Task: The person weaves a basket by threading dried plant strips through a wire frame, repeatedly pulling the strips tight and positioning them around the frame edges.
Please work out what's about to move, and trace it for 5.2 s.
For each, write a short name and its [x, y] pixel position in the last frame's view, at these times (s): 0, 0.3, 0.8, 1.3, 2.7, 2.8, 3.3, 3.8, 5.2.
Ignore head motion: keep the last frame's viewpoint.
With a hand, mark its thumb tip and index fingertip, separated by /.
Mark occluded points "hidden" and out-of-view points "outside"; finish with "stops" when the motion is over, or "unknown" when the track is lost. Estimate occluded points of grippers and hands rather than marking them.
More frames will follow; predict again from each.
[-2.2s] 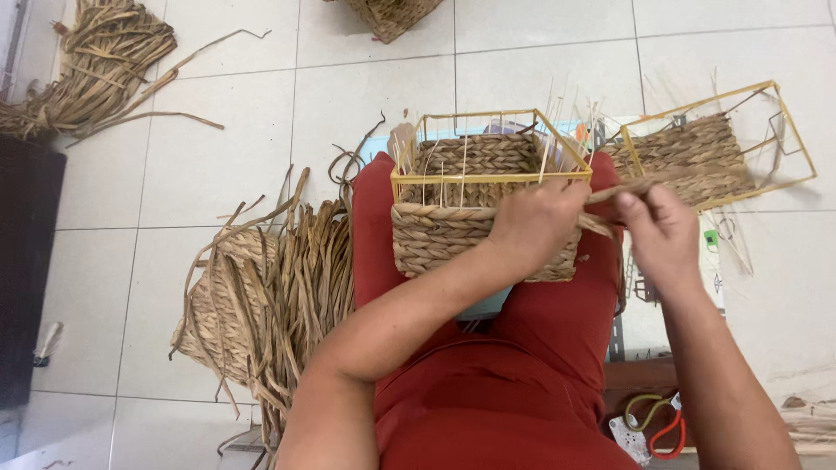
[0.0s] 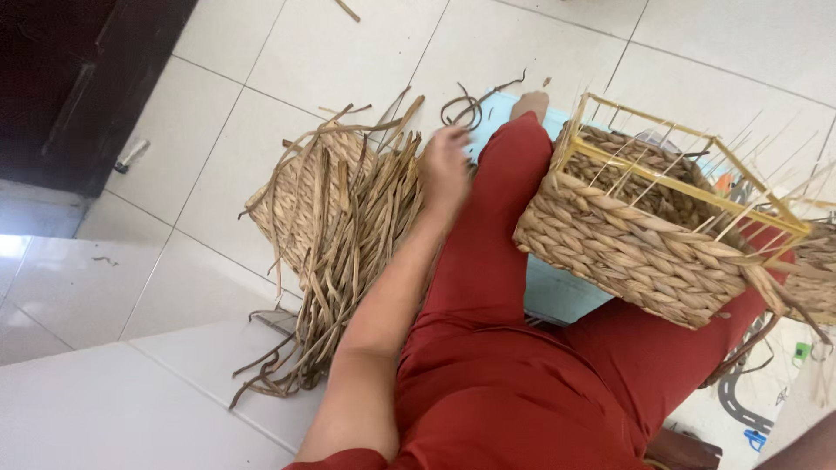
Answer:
woven basket with yellow wire frame: [653, 219] [653, 219] [653, 219] [653, 219] [631, 210] [632, 210] [628, 211] [630, 214] [611, 268]
dried plant strip: hidden hidden [526, 190] [701, 266] [781, 302] [781, 303] [765, 312] [761, 317] [695, 423]
left hand: [454, 145]/[465, 130] [431, 205]/[430, 203] [566, 237]/[561, 220] [544, 169]/[542, 159] [751, 261]/[758, 259] [752, 261]/[756, 261] [784, 275]/[790, 277] [786, 275]/[782, 274] [603, 285]/[640, 277]
right hand: [800, 303]/[812, 290] [754, 307]/[764, 288] [595, 301]/[615, 261] outside [766, 271]/[774, 262] [767, 273]/[775, 265] [765, 275]/[776, 264] [770, 321]/[771, 327] outside/[801, 233]

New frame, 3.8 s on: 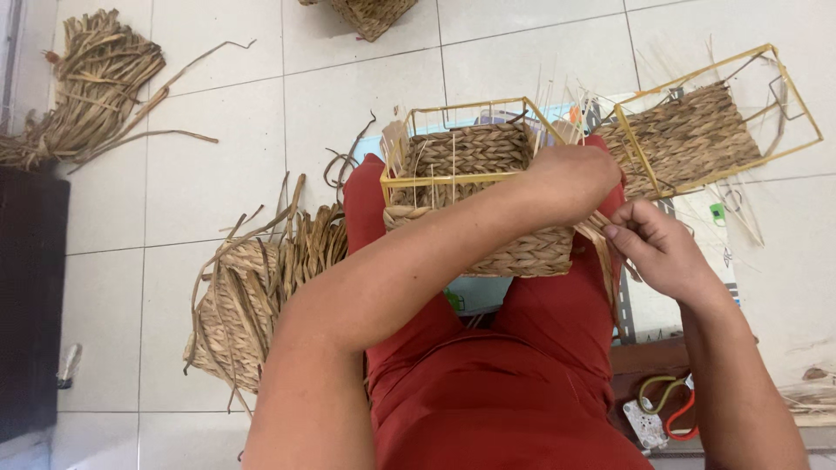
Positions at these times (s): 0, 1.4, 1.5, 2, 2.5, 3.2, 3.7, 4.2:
woven basket with yellow wire frame: [479, 196] [478, 251] [484, 237] [540, 201] [556, 200] [558, 199] [559, 198] [553, 201]
dried plant strip: [601, 232] [502, 380] [500, 362] [504, 311] [505, 304] [500, 297] [501, 303] [576, 221]
left hand: [593, 192]/[593, 191] [394, 299]/[411, 281] [404, 283]/[404, 278] [419, 198]/[417, 196] [439, 199]/[441, 192] [448, 188]/[443, 190] [449, 192]/[441, 190] [455, 208]/[458, 201]
right hand: [611, 231]/[615, 235] [635, 140]/[605, 147] [660, 139]/[615, 149] [663, 155]/[653, 161] [465, 248]/[461, 242] [485, 197]/[467, 195] [477, 202]/[487, 206] [488, 181]/[484, 188]

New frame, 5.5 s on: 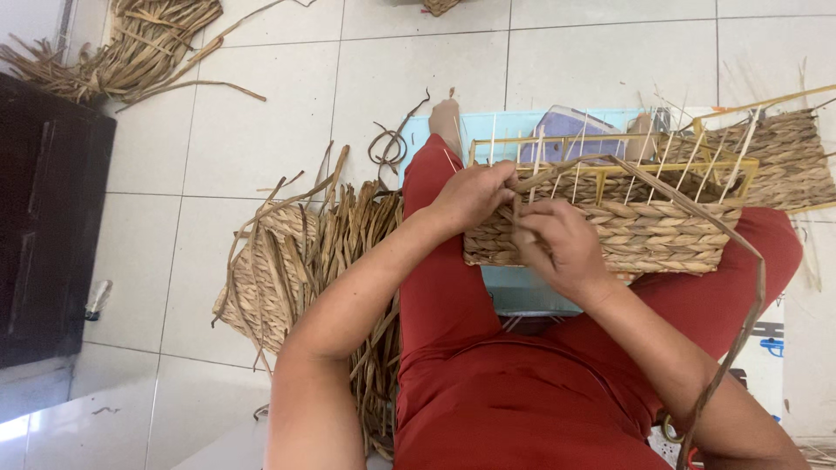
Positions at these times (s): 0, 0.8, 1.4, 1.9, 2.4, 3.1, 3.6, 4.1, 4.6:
woven basket with yellow wire frame: [605, 213] [600, 214] [608, 210] [602, 209] [604, 213] [593, 209] [584, 209] stops
dried plant strip: [692, 211] [742, 243] hidden hidden hidden hidden hidden hidden hidden
left hand: [511, 198]/[508, 186] [515, 191]/[507, 197] [512, 206]/[525, 202] [526, 207]/[529, 196] [524, 211]/[527, 195] [526, 187]/[521, 190] [532, 214]/[537, 197] [530, 199]/[534, 193] [532, 192]/[536, 193]
right hand: [519, 236]/[524, 222] [570, 199]/[570, 192] [643, 222]/[645, 214] [595, 179]/[592, 171] [530, 184]/[528, 189] [559, 204]/[566, 201] [599, 208]/[605, 206] [557, 178]/[551, 189] [584, 198]/[596, 182]

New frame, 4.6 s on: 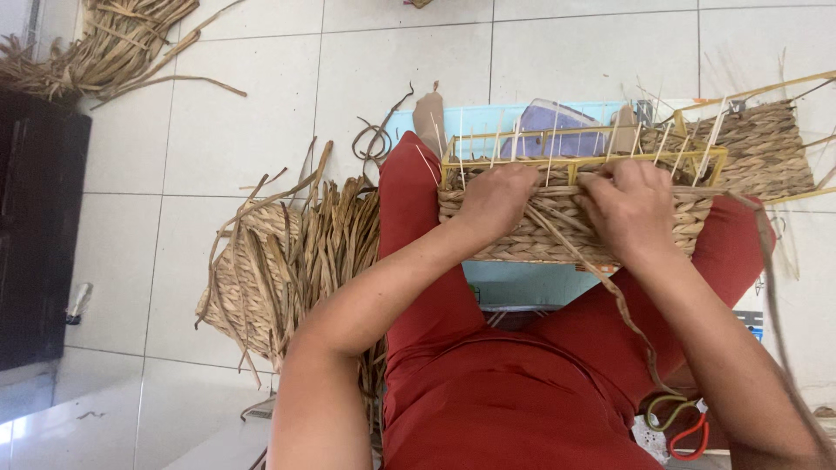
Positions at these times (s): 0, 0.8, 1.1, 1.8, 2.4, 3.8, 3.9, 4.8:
left hand: [524, 188]/[528, 188] [557, 209]/[559, 190] [556, 193]/[544, 198] [554, 184]/[552, 192] [560, 181]/[558, 175] [557, 185]/[561, 189] [555, 193]/[564, 192] [566, 184]/[565, 178]
right hand: [575, 193]/[587, 176] [598, 183]/[603, 182] [570, 192]/[563, 187] [581, 191]/[590, 174] [587, 247]/[605, 220] [580, 168]/[577, 167] [580, 168]/[580, 175] [610, 186]/[612, 179]

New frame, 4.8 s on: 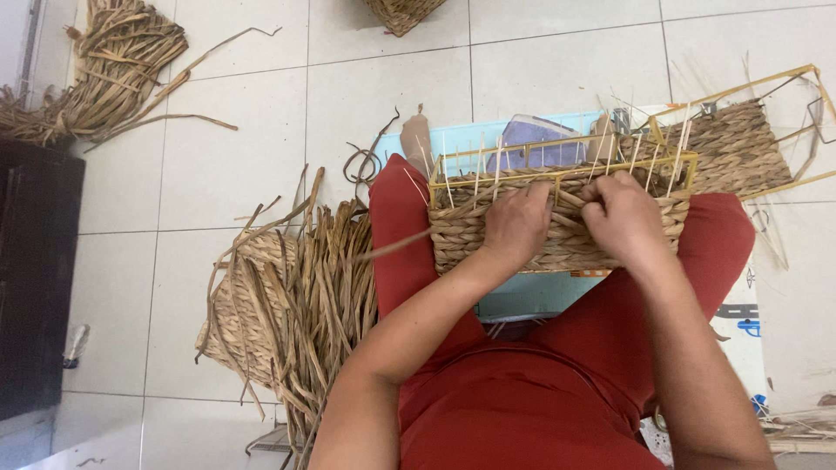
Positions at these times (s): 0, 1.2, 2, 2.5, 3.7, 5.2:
woven basket with yellow wire frame: [559, 211] [544, 215] [536, 222] [531, 223] [525, 220] [521, 222]
left hand: [549, 198]/[548, 193] [535, 200]/[528, 199] [529, 183]/[525, 173] [544, 213]/[547, 209] [542, 198]/[543, 199] [332, 251]/[335, 241]
right hand: [590, 198]/[592, 192] [643, 210]/[651, 209] [670, 198]/[679, 207] [618, 236]/[626, 240] [573, 205]/[574, 185] [491, 249]/[481, 231]

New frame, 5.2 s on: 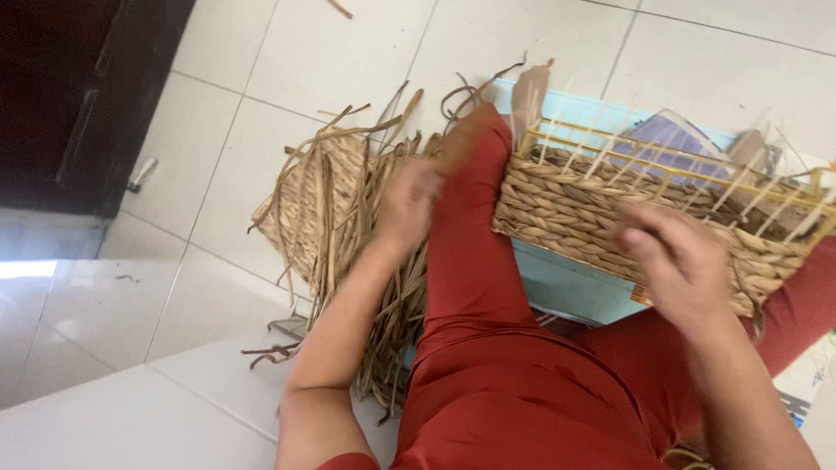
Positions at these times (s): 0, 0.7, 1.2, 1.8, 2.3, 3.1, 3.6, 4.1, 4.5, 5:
dried plant strip: [438, 176] [834, 265] [731, 278] [796, 304] [773, 368] [809, 306] [749, 313] [741, 320] [740, 307] [718, 272]
left hand: [434, 177]/[439, 168] [502, 184]/[503, 174] [686, 300]/[699, 255] [632, 239]/[625, 242] [685, 249]/[686, 243] [685, 209]/[676, 214] [692, 225]/[694, 228] [698, 219]/[686, 221] [702, 222]/[682, 225] [709, 215]/[706, 217]
right hand: [627, 231]/[622, 209] [814, 284]/[827, 267] [728, 301]/[721, 269] [767, 341]/[787, 294] [705, 264]/[710, 246] [682, 231]/[686, 224] [761, 240]/[774, 241] [716, 230]/[713, 225] [757, 240]/[773, 235] [710, 299]/[746, 284]

